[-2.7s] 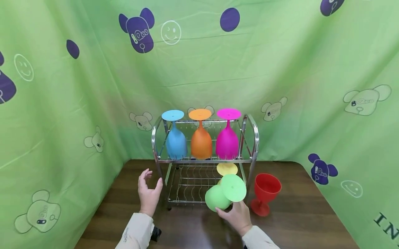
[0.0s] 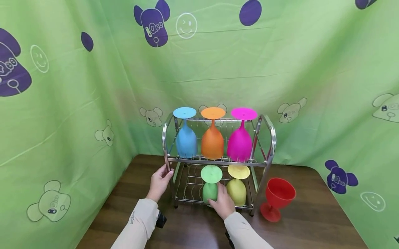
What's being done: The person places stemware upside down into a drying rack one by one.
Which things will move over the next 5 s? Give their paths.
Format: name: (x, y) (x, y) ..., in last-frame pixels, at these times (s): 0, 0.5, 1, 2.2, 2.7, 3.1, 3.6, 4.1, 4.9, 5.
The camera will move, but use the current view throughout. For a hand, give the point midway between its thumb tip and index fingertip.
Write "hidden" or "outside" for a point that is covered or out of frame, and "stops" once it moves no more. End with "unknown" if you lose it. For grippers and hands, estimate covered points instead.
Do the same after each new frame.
left hand: (182, 168) (182, 168) (182, 168) (183, 192) (209, 195) (227, 195) (246, 196) (247, 196) (252, 199) (252, 200)
right hand: (223, 191) (223, 190) (223, 189) (235, 198) (262, 203) (292, 206) (309, 202) (295, 198) stops

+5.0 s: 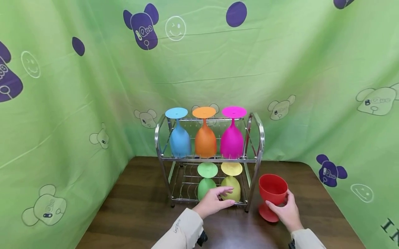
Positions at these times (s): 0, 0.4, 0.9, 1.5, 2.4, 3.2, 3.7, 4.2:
red plastic goblet: (272, 194) (271, 199) (257, 208) (234, 210) (221, 208) (223, 196) (228, 191) (231, 189)
left hand: (245, 196) (238, 195) (240, 204) (238, 207) (230, 206) (221, 194) (221, 191) (223, 189)
right hand: (286, 195) (285, 199) (269, 210) (246, 210) (232, 207) (250, 198) (249, 195) (245, 194)

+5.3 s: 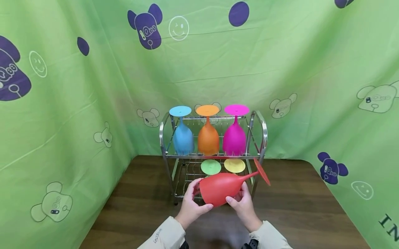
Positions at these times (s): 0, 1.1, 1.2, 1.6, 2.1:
red plastic goblet: (229, 187) (202, 191) (200, 190) (195, 184) (189, 182)
left hand: (218, 189) (178, 159) (180, 159) stops
right hand: (240, 187) (212, 191) (211, 190) (204, 185) (199, 183)

